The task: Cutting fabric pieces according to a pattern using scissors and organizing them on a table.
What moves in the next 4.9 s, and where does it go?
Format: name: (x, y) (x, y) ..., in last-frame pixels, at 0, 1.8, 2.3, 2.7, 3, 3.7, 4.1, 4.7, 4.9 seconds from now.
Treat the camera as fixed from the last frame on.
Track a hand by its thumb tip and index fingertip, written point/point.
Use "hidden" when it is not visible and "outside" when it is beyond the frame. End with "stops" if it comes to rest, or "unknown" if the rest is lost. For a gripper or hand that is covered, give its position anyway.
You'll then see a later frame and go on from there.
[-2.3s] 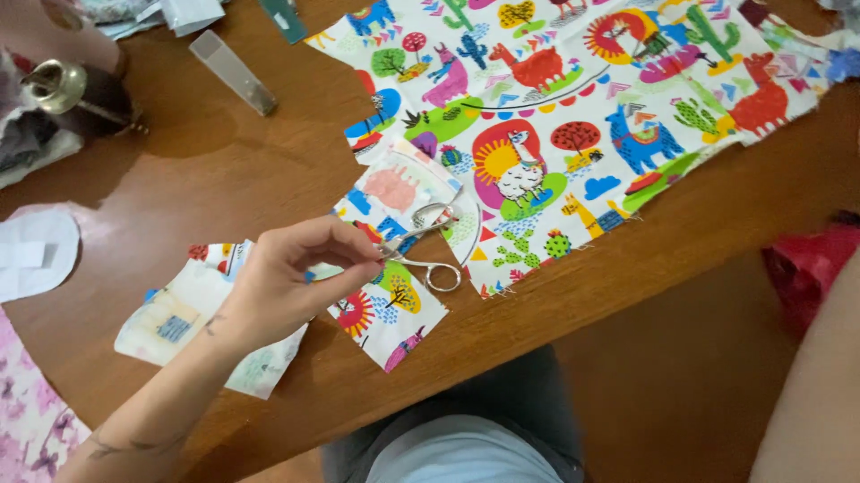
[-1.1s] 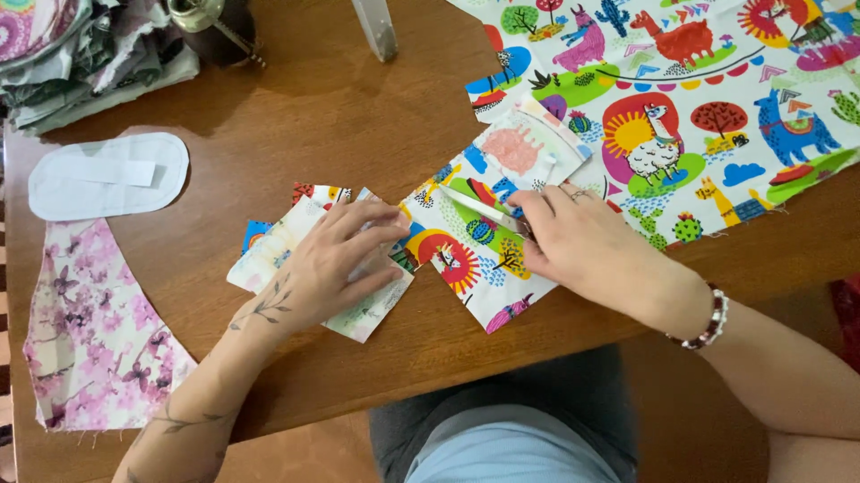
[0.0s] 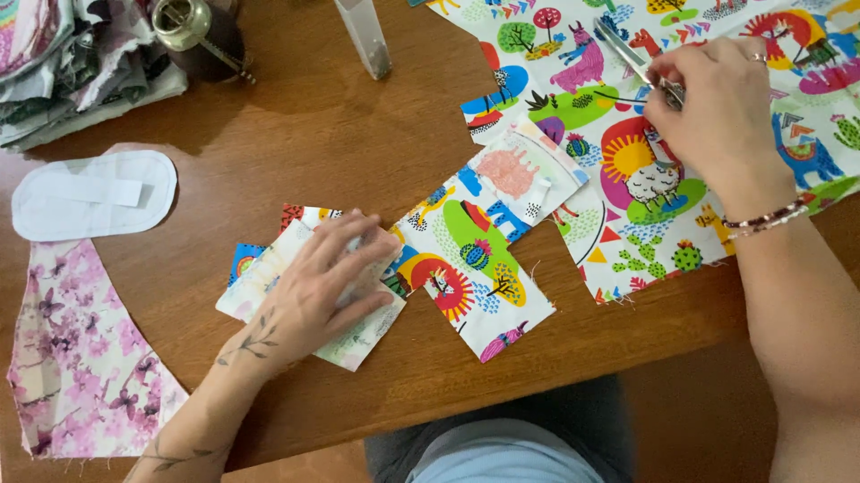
silver metal scissors: (638, 63) (660, 62) stops
large llama-print fabric sheet: (658, 127) (658, 127) (658, 127) (658, 127) (699, 112) (692, 109) (669, 131) stops
notched rectangular llama-print fabric piece: (309, 286) (322, 280) (323, 282) (326, 285) (330, 277) (373, 300) (371, 297) (372, 202) (424, 245)
left hand: (387, 293)/(390, 245) (334, 259)/(312, 219) (332, 257)/(310, 220) (333, 255)/(305, 230) (320, 234)/(315, 217) (337, 248)/(341, 240) (334, 247)/(339, 238) (313, 192)/(305, 190) (321, 189)/(318, 186)

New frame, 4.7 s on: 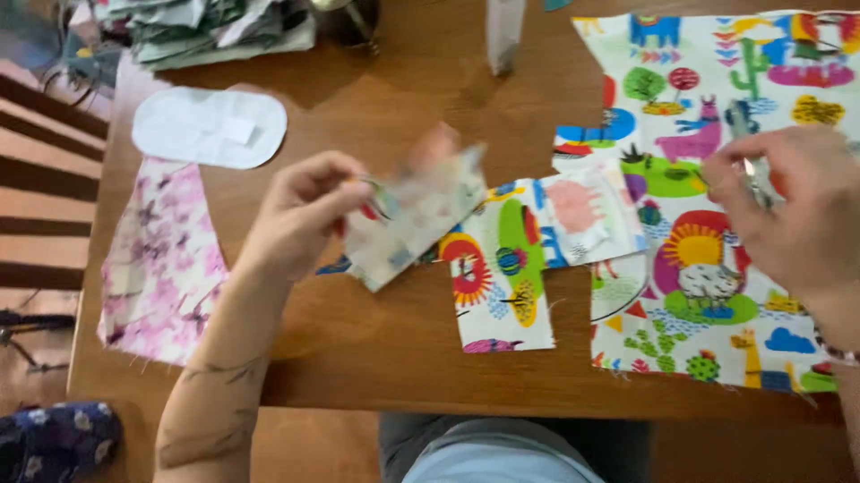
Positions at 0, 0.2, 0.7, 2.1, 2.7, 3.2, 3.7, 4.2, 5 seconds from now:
notched rectangular llama-print fabric piece: (417, 215) (454, 270) (438, 245) (560, 228) (568, 232) (572, 203) (653, 172) (725, 144) (725, 144)
narrow T-shaped llama-print fabric scrap: (511, 255) (511, 255) (511, 255) (511, 255) (511, 255) (511, 255) (475, 247) (449, 253) (448, 296)
left hand: (368, 187)/(362, 183) (376, 189)/(374, 184) (326, 162)/(327, 157) (395, 213)/(403, 202) (409, 221)/(408, 208) (384, 207)/(400, 170) (434, 255)/(434, 211) (404, 266)/(387, 251) (438, 339)/(456, 247)
right hand: (708, 162)/(724, 154) (588, 217)/(565, 191) (502, 277)/(518, 218) unknown

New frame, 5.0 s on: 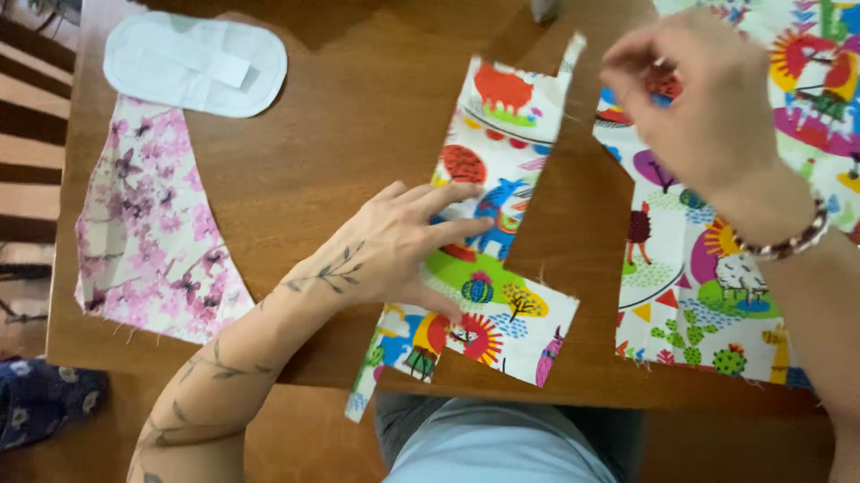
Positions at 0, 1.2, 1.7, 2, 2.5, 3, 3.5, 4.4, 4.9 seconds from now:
narrow T-shaped llama-print fabric scrap: (477, 275) (391, 204) (398, 223) stops
left hand: (465, 320)/(490, 222) (360, 134)/(362, 116) (341, 114)/(328, 97) (315, 94)/(296, 75) (322, 100)/(305, 81) (336, 108)/(322, 94) (348, 122)/(336, 110) (367, 133)/(356, 116) (418, 151)/(398, 117)

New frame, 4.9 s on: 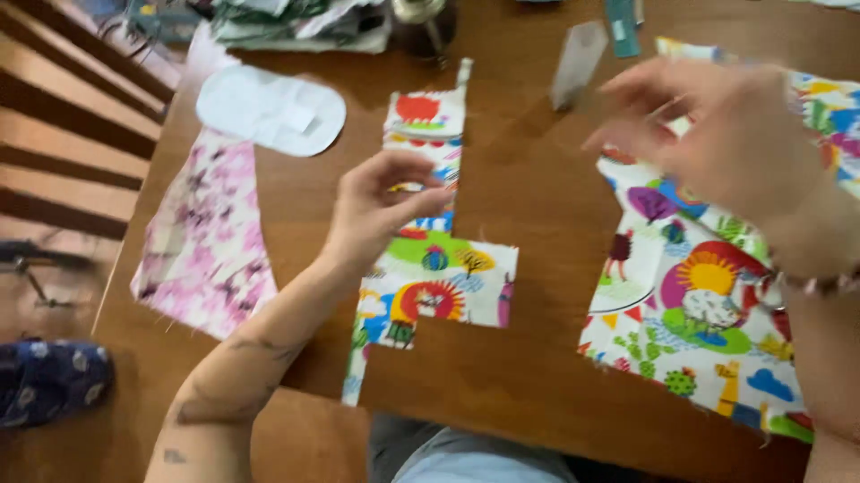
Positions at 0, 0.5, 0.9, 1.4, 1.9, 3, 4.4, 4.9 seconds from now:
silver metal scissors: (799, 302) (799, 302) (799, 302) (799, 302) (799, 302) (766, 306) hidden outside
large llama-print fabric sheet: (712, 282) (712, 282) (712, 282) (712, 282) (852, 353) (789, 293) (839, 308) (839, 308)
small clear plastic pin box: (578, 64) (578, 64) (578, 64) (578, 64) (578, 64) (578, 64) (578, 64) (720, 1)
left hand: (447, 196)/(434, 169) (562, 189)/(551, 95) (621, 294)/(643, 268) (659, 277)/(679, 261) (581, 242)/(619, 255) (620, 352)/(646, 309) (742, 150)/(750, 94) (754, 18)/outside
right hand: (607, 148)/(621, 94) (699, 361)/(697, 347) (743, 429)/(746, 414) (731, 437)/(735, 427) (747, 450)/(769, 424) (743, 325)/(802, 327) unknown

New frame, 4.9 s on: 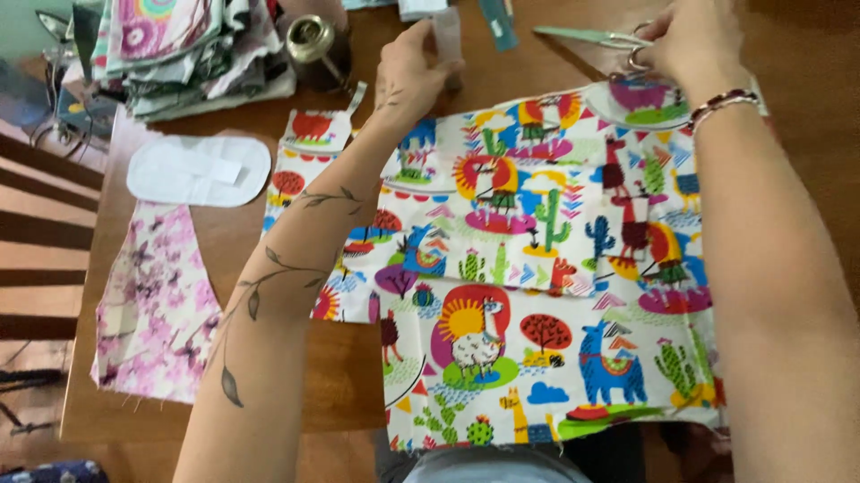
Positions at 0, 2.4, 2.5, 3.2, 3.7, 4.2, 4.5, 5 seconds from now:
notched rectangular llama-print fabric piece: (508, 221) hidden (551, 271) (520, 271) (528, 270) (511, 259) (518, 268) (505, 277)
left hand: (459, 62)/(445, 44) (399, 290)/(397, 159) (433, 264)/(437, 184) (476, 215)/(485, 189) (497, 215)/(497, 198) (481, 213)/(500, 186) (529, 267)/(536, 221) (526, 271)/(532, 223)

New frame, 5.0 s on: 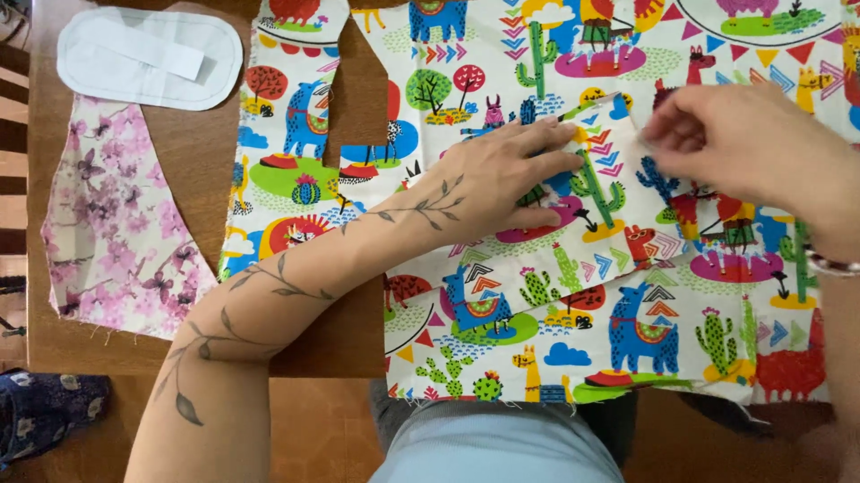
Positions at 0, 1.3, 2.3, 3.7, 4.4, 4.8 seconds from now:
notched rectangular llama-print fabric piece: (544, 228) (546, 232) (509, 231) (476, 239) (477, 229) (489, 227)
left hand: (564, 219)/(581, 160) (566, 216)/(577, 163) (511, 157)/(514, 164) (362, 221)/(355, 222) (387, 345)/(396, 334) (400, 337)/(417, 321)
right hand: (648, 159)/(650, 143) (608, 100)/(598, 99) (510, 236)/(523, 203) (415, 298)/(412, 288) (366, 243)/(366, 254) (461, 112)/(412, 127)

